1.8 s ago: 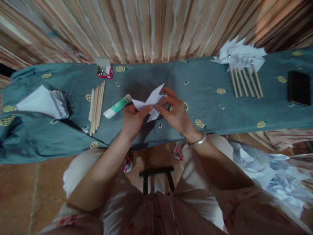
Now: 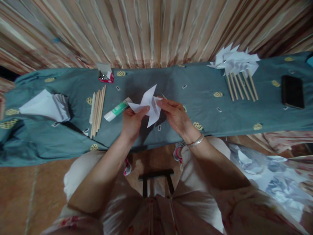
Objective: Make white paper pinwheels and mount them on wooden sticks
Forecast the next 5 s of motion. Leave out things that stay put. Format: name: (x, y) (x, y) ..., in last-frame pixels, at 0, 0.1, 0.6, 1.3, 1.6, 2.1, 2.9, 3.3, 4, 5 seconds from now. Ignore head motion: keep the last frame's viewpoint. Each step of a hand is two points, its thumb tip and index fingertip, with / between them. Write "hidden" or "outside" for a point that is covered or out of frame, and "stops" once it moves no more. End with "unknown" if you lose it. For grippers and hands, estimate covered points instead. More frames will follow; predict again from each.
right hand: (157, 103)/(158, 105) (158, 103)/(157, 106) (156, 107)/(154, 108) (155, 109)/(156, 111) (155, 110)/(156, 112) (155, 110)/(157, 112) (160, 102)/(161, 104) (162, 102)/(163, 104) (155, 109)/(157, 112) (154, 110)/(156, 112)

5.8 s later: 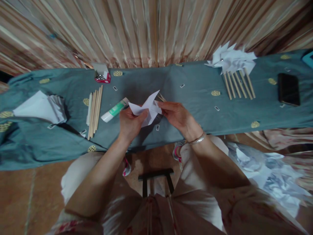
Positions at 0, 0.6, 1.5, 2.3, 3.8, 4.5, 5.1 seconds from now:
white paper pinwheel: (148, 108) (147, 107) (148, 108) (147, 108) (133, 105) (141, 111) (143, 112)
left hand: (148, 110)/(146, 112) (148, 108)/(146, 110) (150, 108)/(147, 110) (150, 108)/(146, 110) (134, 106)/(130, 108) (145, 112)/(142, 113) (146, 113)/(142, 113)
right hand: (158, 104)/(158, 105) (153, 108)/(154, 107) (151, 108)/(153, 109) (149, 107)/(153, 110) (157, 112)/(153, 114) (148, 115)/(147, 115) (148, 115)/(147, 115)

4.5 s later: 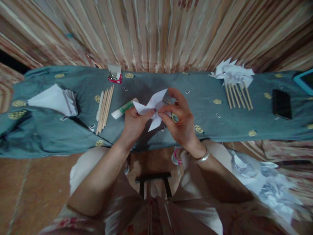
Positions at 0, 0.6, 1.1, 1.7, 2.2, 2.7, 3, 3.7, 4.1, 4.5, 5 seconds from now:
right hand: (160, 114)/(159, 114) (159, 115)/(159, 114) (159, 115)/(159, 115) (159, 115)/(159, 115) (158, 114)/(158, 115) (157, 114)/(159, 115) (157, 114)/(158, 115) (158, 114)/(158, 115) (157, 112)/(157, 114) (159, 111)/(159, 112) (159, 111)/(160, 106)

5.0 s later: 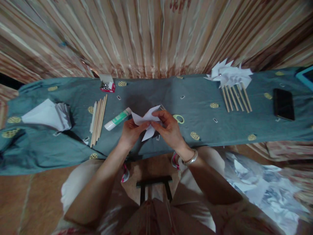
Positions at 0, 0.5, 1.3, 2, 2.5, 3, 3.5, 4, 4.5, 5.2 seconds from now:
right hand: (151, 123)/(153, 117) (151, 123)/(156, 108) (151, 121)/(154, 111) (152, 121)/(157, 110) (152, 121)/(157, 111) (152, 121)/(157, 112) (153, 119)/(157, 110) (152, 122)/(155, 113) (151, 122)/(154, 115) (151, 123)/(155, 116)

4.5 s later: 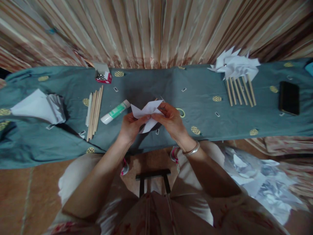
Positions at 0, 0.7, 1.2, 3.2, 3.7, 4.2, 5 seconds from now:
white paper pinwheel: (149, 114) (148, 114) (147, 114) (164, 119) (150, 152) (145, 147) (145, 145)
wooden stick: hidden hidden hidden (151, 118) (148, 157) (149, 161) (149, 160)
left hand: (152, 117)/(148, 116) (152, 116)/(147, 115) (150, 117)/(147, 114) (146, 127)/(148, 127) (151, 160)/(149, 166) (148, 162)/(150, 162) (149, 161)/(150, 161)
right hand: (150, 115)/(153, 108) (150, 116)/(154, 109) (148, 116)/(154, 110) (166, 122)/(168, 115) (157, 149)/(154, 152) (154, 146)/(150, 146) (153, 143)/(147, 143)

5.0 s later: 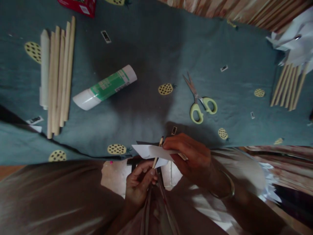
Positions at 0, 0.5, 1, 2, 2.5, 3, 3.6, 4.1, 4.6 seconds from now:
white paper pinwheel: (157, 153) (156, 152) (159, 149) (157, 145) (157, 144) stops
wooden stick: (154, 164) (154, 165) (155, 178) (160, 182) (160, 179) (158, 178) (160, 184) (158, 178) (158, 183)
left hand: (156, 168)/(154, 164) (157, 168)/(156, 165) (161, 173)/(159, 167) (169, 191)/(162, 170) (168, 185)/(162, 170) (165, 180)/(160, 170) (168, 191)/(162, 172) (165, 184)/(161, 168) (167, 186)/(162, 170)
right hand: (170, 150)/(162, 152) (170, 149)/(161, 150) (162, 145)/(161, 146) (161, 140)/(160, 137) (160, 142)/(160, 139) (159, 142)/(161, 139) (157, 146)/(157, 137) (159, 142)/(162, 139) (158, 142)/(161, 139)

